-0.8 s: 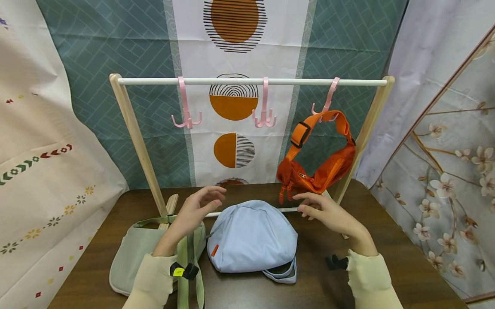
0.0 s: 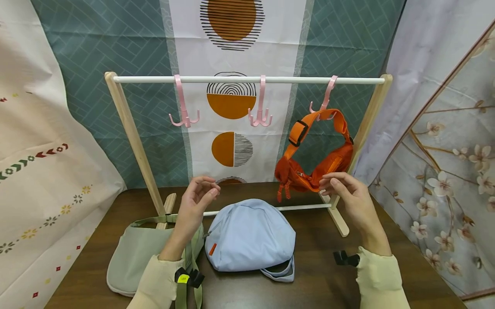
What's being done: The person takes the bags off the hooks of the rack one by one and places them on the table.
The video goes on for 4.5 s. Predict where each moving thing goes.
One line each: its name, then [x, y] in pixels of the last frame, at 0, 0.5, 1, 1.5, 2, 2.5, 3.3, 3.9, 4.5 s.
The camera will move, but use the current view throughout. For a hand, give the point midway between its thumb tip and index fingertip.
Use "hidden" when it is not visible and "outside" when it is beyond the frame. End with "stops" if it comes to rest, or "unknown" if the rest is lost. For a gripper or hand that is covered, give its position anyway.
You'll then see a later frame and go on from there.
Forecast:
left hand: [213, 187] [219, 182] [226, 175] [239, 170] [251, 166] [268, 163] [295, 145] [303, 135] [295, 131]
right hand: [326, 180] [332, 174] [336, 165] [334, 153] [339, 129] [339, 99] [327, 82] [325, 77] [324, 79]

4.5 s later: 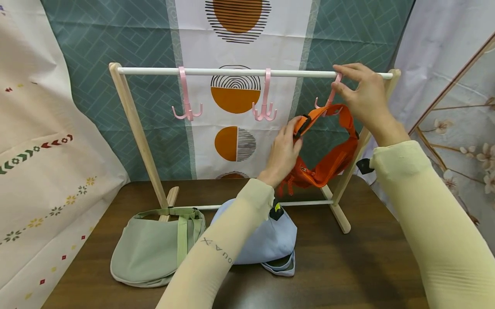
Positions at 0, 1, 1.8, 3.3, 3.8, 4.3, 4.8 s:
orange waist bag: [323, 166] [327, 159] [317, 172] [334, 172] [347, 164] [351, 175] [356, 195]
left hand: [300, 126] [314, 97] [302, 107] [291, 133] [291, 168] [285, 171] [292, 185]
right hand: [330, 74] [331, 74] [348, 77] [374, 135] [394, 129] [402, 141] [415, 163]

